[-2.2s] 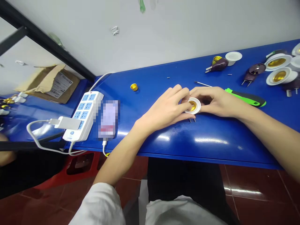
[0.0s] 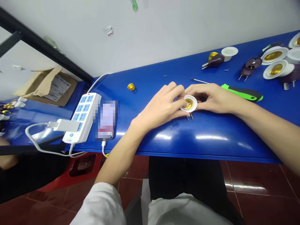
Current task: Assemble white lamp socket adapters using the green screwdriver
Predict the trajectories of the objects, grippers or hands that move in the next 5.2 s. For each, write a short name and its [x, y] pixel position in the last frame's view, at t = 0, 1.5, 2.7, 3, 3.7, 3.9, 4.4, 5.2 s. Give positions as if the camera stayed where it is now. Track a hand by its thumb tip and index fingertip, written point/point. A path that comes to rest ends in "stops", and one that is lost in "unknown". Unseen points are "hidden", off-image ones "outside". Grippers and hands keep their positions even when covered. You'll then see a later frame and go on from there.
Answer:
white and maroon lamp socket adapter: [189, 105] [187, 105] [172, 115] stops
green and black screwdriver: [231, 89] [231, 89] [231, 89] [231, 89] [231, 81] [230, 81] [222, 82] [214, 85]
small metal screw: [165, 76] [165, 76] [165, 76] [165, 76] hidden hidden hidden [175, 81]
left hand: [189, 113]/[184, 106] [189, 116]/[184, 106] [163, 80]/[165, 77] [167, 80]/[168, 76] [177, 83]/[179, 84] [177, 82]/[178, 85] [172, 75]/[170, 75] [175, 79]/[174, 77]
right hand: [187, 112]/[183, 103] [189, 115]/[178, 98] [181, 124]/[172, 104] [204, 94]/[203, 81] [226, 87]/[228, 84] [224, 86]/[226, 83] [216, 86]/[212, 85] [210, 89]/[204, 89]

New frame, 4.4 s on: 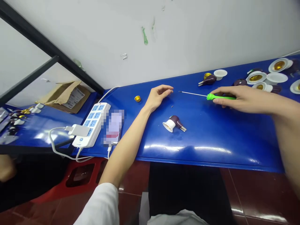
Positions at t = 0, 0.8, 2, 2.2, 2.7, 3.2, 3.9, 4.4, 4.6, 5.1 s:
white and maroon lamp socket adapter: [173, 124] [173, 124] [173, 124] [173, 124] [173, 124] [193, 131] [172, 106] [172, 120] stops
green and black screwdriver: [215, 97] [209, 100] [206, 99] [206, 99] [216, 90] [215, 92] [222, 90] [220, 96] [218, 97] [215, 99]
small metal screw: hidden [176, 95] [175, 92] [175, 91] [180, 77] [181, 76] [182, 79] [177, 87] [178, 90] [178, 96]
left hand: [173, 90]/[173, 89] [176, 93]/[175, 91] [175, 92]/[174, 88] [175, 91]/[174, 88] [171, 129]/[174, 103] [195, 142]/[199, 120] [169, 109]/[171, 96] [173, 93]/[172, 81] [179, 93]/[178, 88] [176, 97]/[177, 97]
right hand: [211, 100]/[209, 99] [206, 102]/[202, 101] [201, 102]/[199, 101] [201, 101]/[200, 101] [212, 94]/[213, 96] [205, 94]/[206, 97] [217, 96]/[212, 97] [216, 100]/[207, 99] [214, 101]/[207, 99] [212, 103]/[207, 100]

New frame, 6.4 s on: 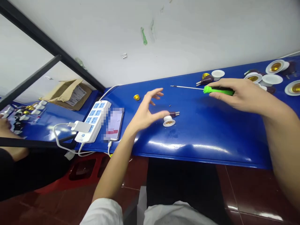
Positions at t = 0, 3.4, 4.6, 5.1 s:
white and maroon lamp socket adapter: [169, 119] [174, 101] stops
left hand: [170, 114]/[163, 89] [171, 106]/[175, 103] stops

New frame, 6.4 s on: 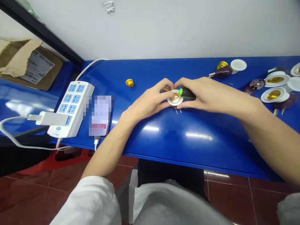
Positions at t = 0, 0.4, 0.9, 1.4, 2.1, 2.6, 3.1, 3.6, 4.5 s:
right hand: [177, 106]/[177, 95] [178, 107]/[182, 98] [177, 107]/[185, 99] [177, 107]/[186, 99] [177, 106]/[184, 98] [177, 105]/[185, 98] [177, 106]/[184, 99] [176, 106]/[185, 100] [176, 104]/[180, 97]

